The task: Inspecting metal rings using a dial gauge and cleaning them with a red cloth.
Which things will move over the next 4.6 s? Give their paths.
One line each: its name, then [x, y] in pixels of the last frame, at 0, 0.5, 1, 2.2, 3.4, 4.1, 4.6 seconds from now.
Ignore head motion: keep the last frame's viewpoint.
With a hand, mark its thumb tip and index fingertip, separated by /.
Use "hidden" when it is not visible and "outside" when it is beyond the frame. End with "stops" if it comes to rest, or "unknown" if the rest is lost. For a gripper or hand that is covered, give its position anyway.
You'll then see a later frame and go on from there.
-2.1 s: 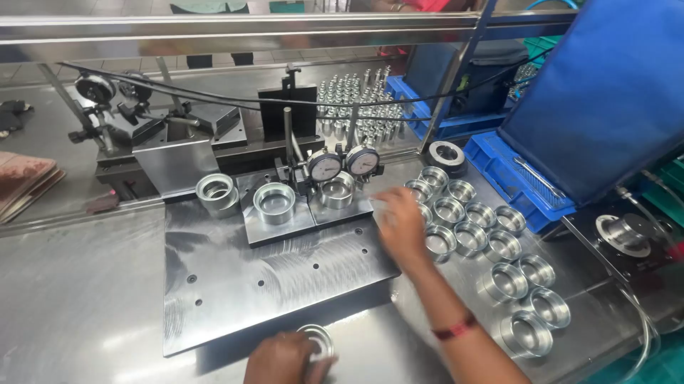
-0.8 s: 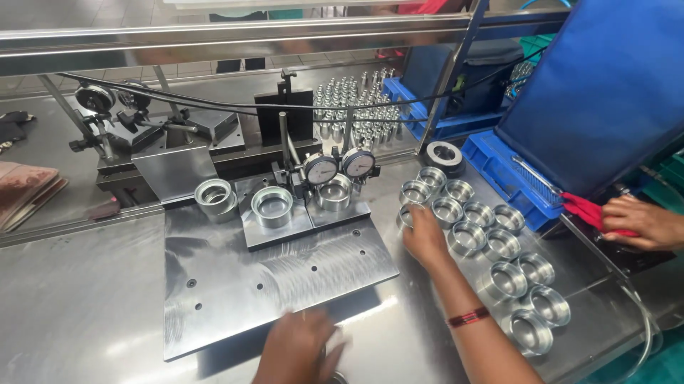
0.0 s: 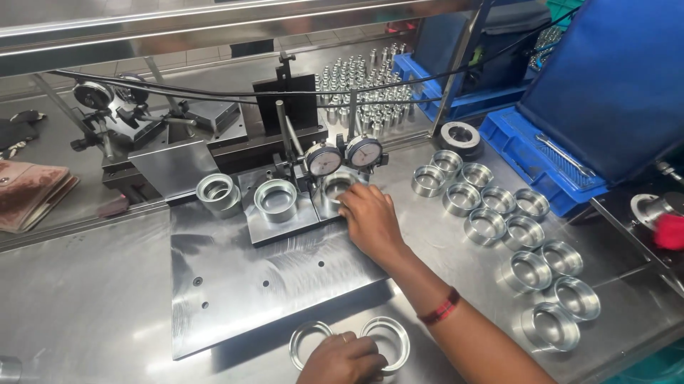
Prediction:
shiny metal ring: [385, 343] outside stops
shiny metal ring: [338, 192] [339, 192] [394, 316] [323, 353] [323, 353] [323, 353] hidden
shiny metal ring: [429, 180] [428, 190] [399, 219] [342, 195] [360, 332] stops
shiny metal ring: [462, 197] [462, 197] [462, 197] [449, 237] [334, 190] [406, 358] [396, 378]
shiny metal ring: [484, 225] [484, 225] [484, 225] [484, 225] [478, 257] [339, 189] [393, 330]
left hand: [378, 380]/[379, 366] [370, 271]/[361, 237] [388, 347]/[389, 334] [352, 218]/[348, 202] [346, 225]/[341, 192] [403, 377]/[394, 376] [380, 325]/[377, 284]
right hand: [340, 213]/[336, 204] [418, 214]/[422, 190] [404, 240]/[410, 227] [447, 253]/[453, 245] [461, 277]/[478, 249] [350, 209]/[342, 198] [455, 199]/[474, 169]

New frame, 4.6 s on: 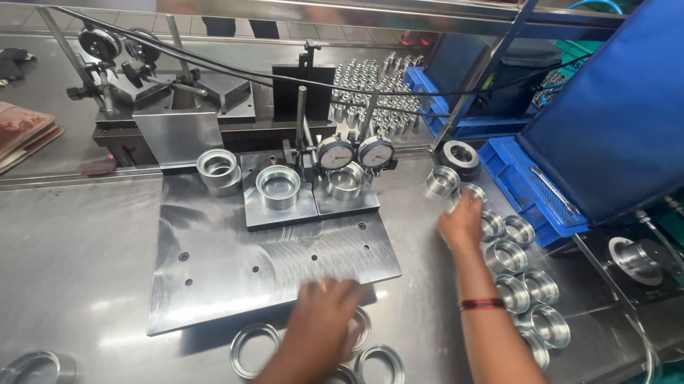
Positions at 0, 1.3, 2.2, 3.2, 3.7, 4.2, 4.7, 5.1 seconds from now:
shiny metal ring: hidden [297, 343] hidden outside stops
shiny metal ring: [358, 326] [340, 322] [325, 354] stops
shiny metal ring: [489, 224] [363, 205] [350, 184] [369, 339] [364, 346] outside outside outside
shiny metal ring: [442, 180] [442, 180] [442, 180] [420, 219] [333, 188] [449, 354] [420, 370] hidden
left hand: [363, 327]/[364, 286] [362, 376]/[368, 327] [360, 251]/[355, 209] [363, 381]/[361, 368] [356, 380]/[360, 366] outside outside outside
right hand: [445, 214]/[467, 187] [369, 227]/[367, 219] [441, 229]/[453, 204] [418, 241]/[420, 226] [343, 203]/[334, 187] [459, 378]/[461, 363] [421, 377]/[425, 365] [398, 340]/[398, 332]

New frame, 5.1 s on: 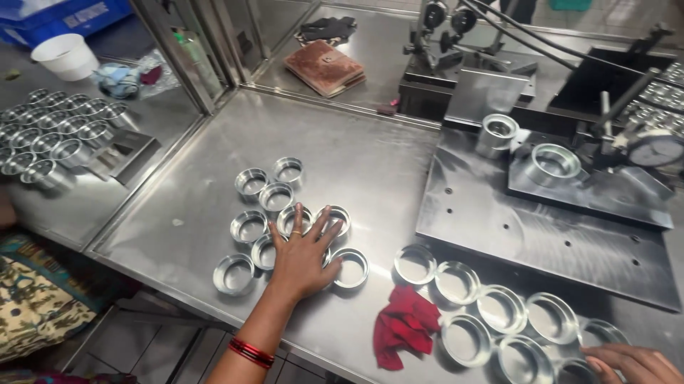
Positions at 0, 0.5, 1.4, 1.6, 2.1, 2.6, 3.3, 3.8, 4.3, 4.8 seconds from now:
red cloth: [405, 325] [405, 325] [411, 370] [602, 363] [571, 343] [552, 344] outside [402, 343] [421, 325] [468, 378]
shiny metal ring: [466, 339] [466, 339] [466, 339] [466, 339] [436, 306] [433, 308] [427, 310] stops
shiny metal ring: [524, 361] [524, 361] [524, 361] [524, 361] [489, 347] [478, 346] [471, 332] stops
shiny metal ring: [456, 283] [456, 283] [456, 283] [456, 283] [445, 268] [438, 270] [432, 267] stops
shiny metal ring: [577, 374] [577, 374] [577, 374] [577, 374] [526, 365] [519, 355] stops
shiny metal ring: [602, 337] [602, 337] [602, 337] [580, 332] [575, 330] [560, 323] [562, 329] stops
shiny metal ring: [415, 265] [415, 265] [415, 265] [415, 265] [412, 281] [411, 290] [404, 288] [425, 314] [457, 352] [470, 345]
shiny metal ring: [348, 268] [307, 225] hidden hidden [268, 174] stops
shiny metal ring: [331, 223] [288, 186] hidden hidden [253, 159] stops
shiny metal ring: [267, 252] [224, 221] hidden hidden hidden [206, 194] stops
shiny metal ring: [294, 221] [248, 190] hidden hidden hidden [222, 169] stops
shiny metal ring: [249, 227] [210, 195] hidden hidden hidden [188, 180] stops
shiny metal ring: [276, 198] [236, 166] hidden hidden hidden [240, 152] stops
shiny metal ring: [252, 183] [218, 152] hidden hidden hidden [240, 141] stops
left hand: [337, 261]/[339, 221] [301, 218]/[292, 185] [298, 218]/[308, 179] [425, 297]/[427, 261] [476, 326]/[446, 273] [468, 330]/[462, 286] [383, 309]/[386, 291] outside/[421, 368] outside outside/[444, 380]

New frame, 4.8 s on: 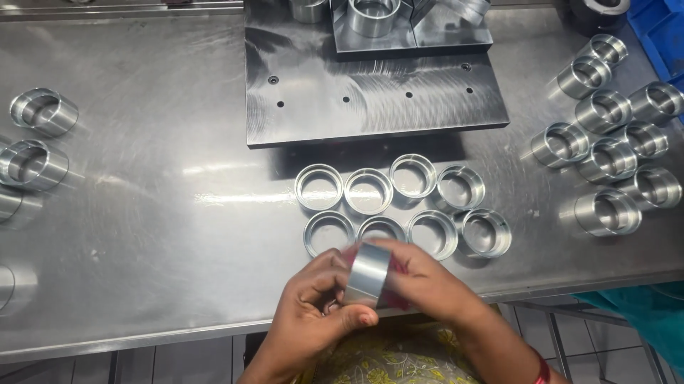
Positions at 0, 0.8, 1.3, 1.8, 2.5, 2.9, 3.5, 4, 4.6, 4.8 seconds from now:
red cloth: [393, 279] [382, 298] [436, 222] [407, 214] [401, 287] [386, 253] [405, 269] [398, 220] [406, 237] [350, 274]
shiny metal ring: [329, 236] [329, 236] [329, 236] [329, 236] [382, 281] [380, 278] [343, 275] [284, 264] [231, 245] [231, 245]
shiny metal ring: [318, 188] [318, 188] [318, 188] [318, 188] [318, 188] [318, 188] [318, 188] [318, 188] [327, 231] [337, 241]
shiny metal ring: [368, 275] [310, 274] [278, 294] [180, 226] stops
left hand: [372, 315]/[367, 303] [236, 252]/[328, 216] [272, 319]/[298, 249] [274, 245]/[271, 222] [387, 331]/[376, 311] [385, 322]/[379, 306] [321, 302]/[339, 226] [318, 284]/[278, 219] [334, 252]/[331, 240] [370, 311]/[369, 287]
right hand: [371, 275]/[351, 251] [371, 300]/[365, 273] [431, 241]/[433, 198] [413, 231]/[406, 198] [381, 273]/[357, 244] [390, 268]/[362, 238] [400, 291]/[384, 251] [411, 245]/[398, 195] [415, 243]/[388, 216] [350, 286]/[326, 264]

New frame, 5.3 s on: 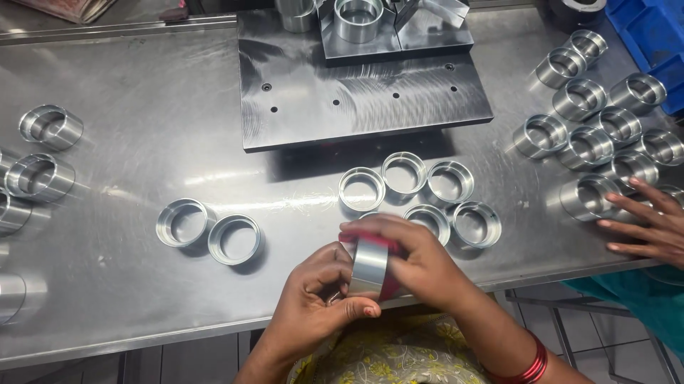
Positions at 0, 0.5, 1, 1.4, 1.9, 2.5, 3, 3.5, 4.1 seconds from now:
red cloth: [387, 267] [414, 265] [414, 242] [437, 253] [420, 255] [446, 296] [375, 284] [429, 265] [390, 268]
shiny metal ring: [374, 218] [374, 218] [374, 218] [366, 247] [427, 279] [399, 260] [354, 255] [291, 251] [291, 251]
shiny metal ring: [369, 269] [356, 252] [303, 244] [280, 208] stops
left hand: [375, 310]/[371, 291] [323, 277]/[342, 222] [329, 258]/[300, 205] [356, 270]/[358, 266] [414, 321]/[403, 305] [371, 290]/[380, 270] [311, 247]/[328, 203] [357, 226]/[354, 219] [397, 305]/[390, 289]
right hand: [373, 264]/[348, 241] [403, 280]/[387, 241] [426, 246]/[420, 203] [458, 256]/[437, 213] [411, 269]/[390, 242] [440, 283]/[406, 246] [393, 287]/[367, 264] [442, 266]/[415, 230] [401, 288]/[372, 254]

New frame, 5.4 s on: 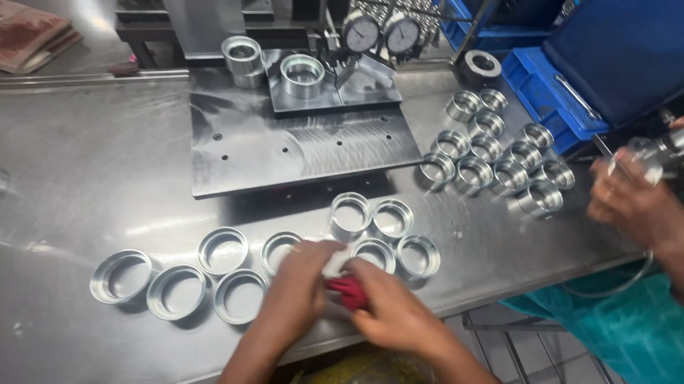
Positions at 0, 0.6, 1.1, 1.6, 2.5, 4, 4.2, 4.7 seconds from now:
red cloth: [348, 291] [371, 316] [360, 309] [423, 296] [404, 264] hidden hidden hidden
shiny metal ring: [349, 213] [349, 213] [349, 213] [349, 213] [366, 258] [382, 285] [383, 283] hidden
shiny metal ring: [373, 256] hidden hidden [369, 283] hidden [302, 311] [302, 311] hidden
left hand: [320, 275]/[347, 246] [372, 324]/[368, 313] [367, 345]/[358, 325] [334, 301]/[348, 263] [365, 278]/[355, 267] [397, 298]/[385, 247] [397, 313]/[387, 250] unknown
right hand: [360, 311]/[345, 272] [388, 313]/[350, 286] [351, 320]/[332, 300] [407, 314]/[396, 282] [413, 290]/[398, 248] unknown

